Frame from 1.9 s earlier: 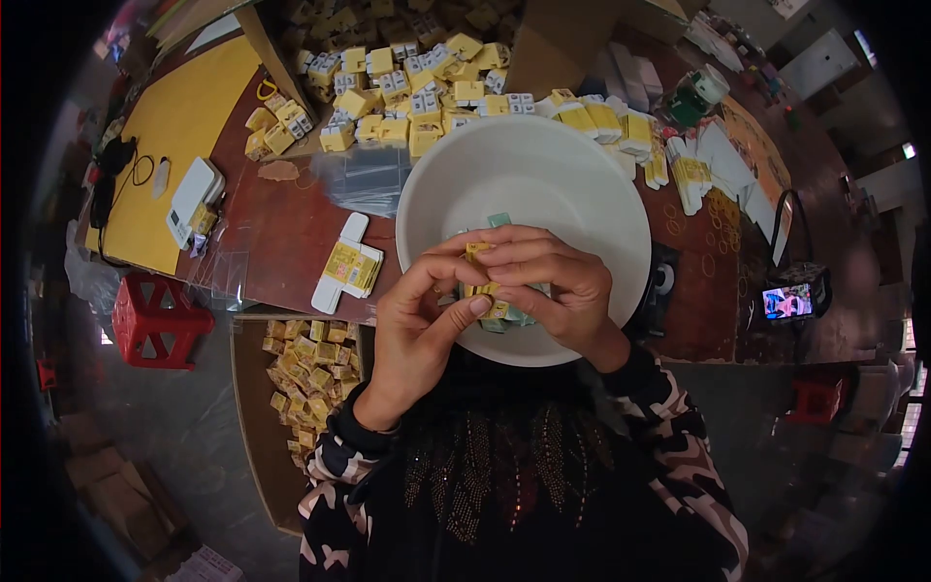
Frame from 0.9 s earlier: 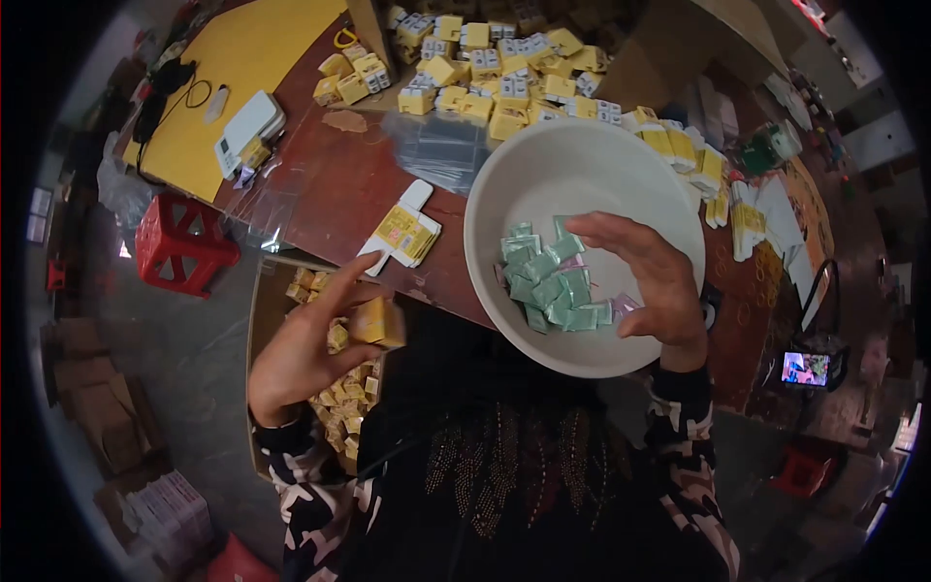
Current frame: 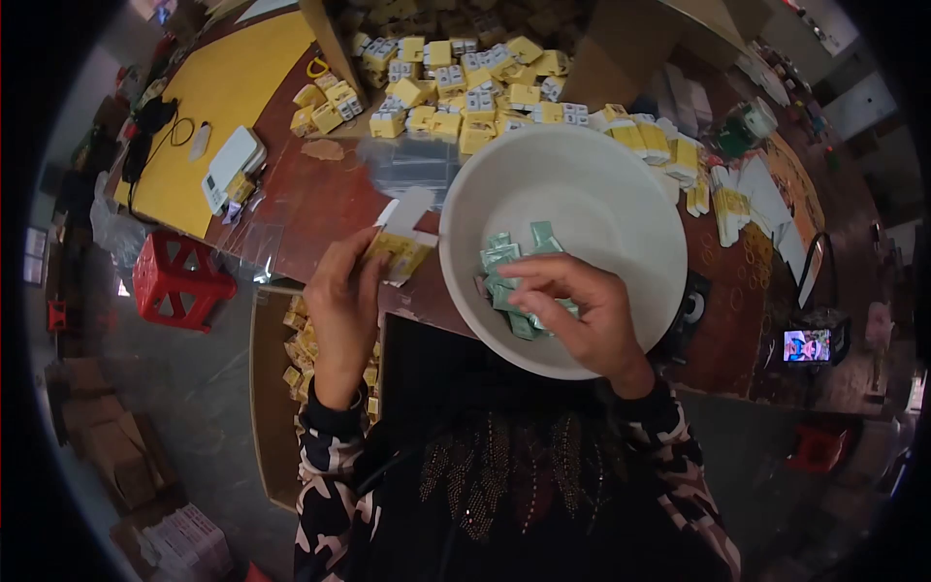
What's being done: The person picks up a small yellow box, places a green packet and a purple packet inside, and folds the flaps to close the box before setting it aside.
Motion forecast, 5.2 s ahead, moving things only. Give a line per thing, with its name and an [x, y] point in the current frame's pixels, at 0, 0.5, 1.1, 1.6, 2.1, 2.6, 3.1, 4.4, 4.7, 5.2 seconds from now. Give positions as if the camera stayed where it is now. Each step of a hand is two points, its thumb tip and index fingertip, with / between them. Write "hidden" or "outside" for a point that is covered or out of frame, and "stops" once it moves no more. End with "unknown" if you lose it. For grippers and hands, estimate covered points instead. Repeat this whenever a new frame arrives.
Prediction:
small yellow box: [397, 252] [495, 294] [522, 289] [531, 293] [528, 315] [528, 303] [525, 301] [487, 251] [512, 262] [535, 272]
purple packet: [611, 306] [611, 306] [611, 306] [611, 306] [611, 306] hidden hidden [605, 303] [609, 285] [560, 255]
left hand: [379, 258]/[372, 230] [466, 297]/[479, 259] [506, 301]/[484, 235] [520, 321]/[510, 259] [507, 325]/[497, 290] [523, 321]/[516, 280] [528, 323]/[520, 272] [480, 287]/[475, 216] [509, 293]/[507, 233] [549, 308]/[541, 248]
right hand: [525, 305]/[509, 270] [523, 308]/[535, 296] [574, 299]/[599, 254] [551, 318]/[555, 244] [546, 313]/[541, 280] [540, 323]/[541, 287] [538, 297]/[537, 280] [611, 314]/[609, 295] [611, 286]/[607, 270] [572, 267]/[579, 248]

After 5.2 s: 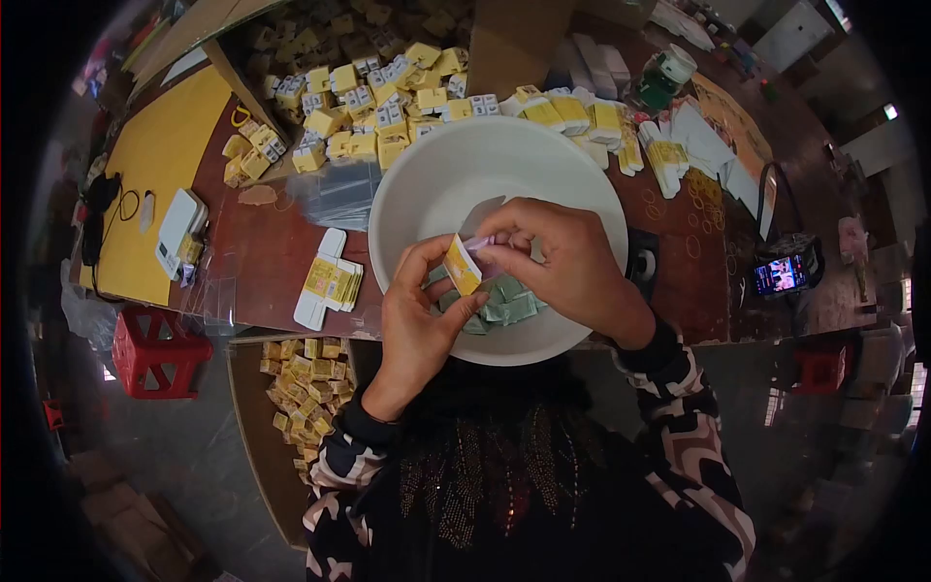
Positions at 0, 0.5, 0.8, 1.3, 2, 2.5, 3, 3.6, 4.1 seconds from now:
small yellow box: [464, 266] [499, 281] [495, 291] [482, 279] [470, 280] [476, 292] [431, 294] hidden hidden
purple packet: [477, 243] [502, 266] hidden hidden hidden hidden hidden hidden hidden
left hand: [485, 299]/[463, 242] [503, 319]/[483, 246] [499, 324]/[492, 273] [484, 306]/[446, 236] [484, 305]/[448, 244] [480, 306]/[459, 254] [430, 328]/[427, 313] [346, 297]/[302, 251] [353, 300]/[303, 250]
right hand: [492, 252]/[493, 231] [523, 318]/[493, 214] [504, 319]/[476, 253] [488, 296]/[468, 251] [484, 282]/[470, 266] [482, 284]/[470, 267] [470, 312]/[447, 279] [506, 253]/[493, 230] [499, 259]/[488, 240]

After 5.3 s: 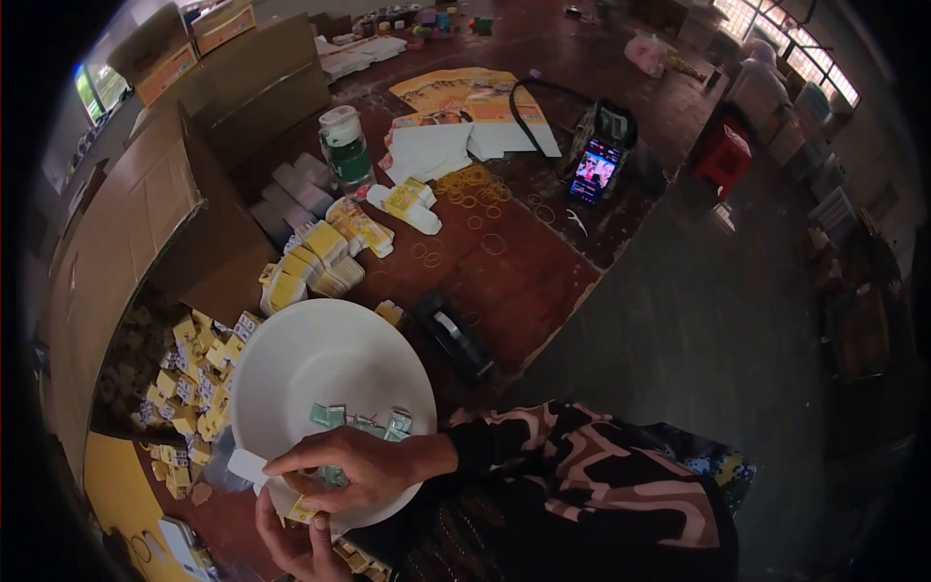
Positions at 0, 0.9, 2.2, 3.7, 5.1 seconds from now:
small yellow box: [295, 501] [276, 524] [287, 522] [295, 497] [295, 510]
left hand: [313, 498]/[256, 483] [318, 518]/[266, 505] [325, 516]/[301, 510] [329, 487]/[286, 476] [338, 512]/[290, 490]
right hand: [320, 510]/[273, 472] [315, 524]/[284, 512] [315, 514]/[297, 512] [289, 478]/[275, 473] [337, 528]/[280, 470]

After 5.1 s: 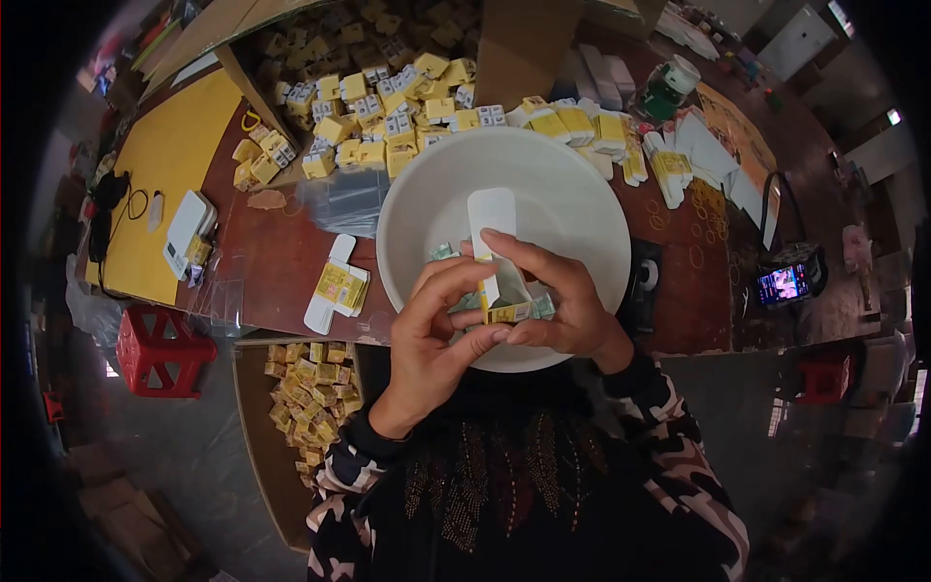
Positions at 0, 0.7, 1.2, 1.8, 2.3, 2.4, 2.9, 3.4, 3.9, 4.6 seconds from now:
small yellow box: [502, 291] [489, 300] [481, 297] [479, 295] [478, 292] [476, 291] hidden hidden hidden hidden
small yellow box: [339, 285] [339, 285] [339, 285] [339, 285] [339, 285] [339, 285] [339, 285] [338, 277] [431, 300] [471, 332]
left hand: [504, 329]/[489, 268] [488, 324]/[453, 266] [489, 326]/[460, 261] [481, 315]/[454, 261] [476, 311]/[470, 275] [477, 311]/[471, 278] [313, 406]/[303, 376] [353, 297]/[307, 253] [456, 330]/[397, 255] [470, 349]/[465, 304]
right hand: [512, 344]/[486, 243] [492, 337]/[470, 283] [499, 295]/[476, 275] [490, 297]/[471, 262] [489, 298]/[489, 274] [492, 298]/[490, 284] [536, 244]/[525, 224] [523, 271]/[513, 259] [452, 337]/[448, 255] [480, 331]/[459, 283]

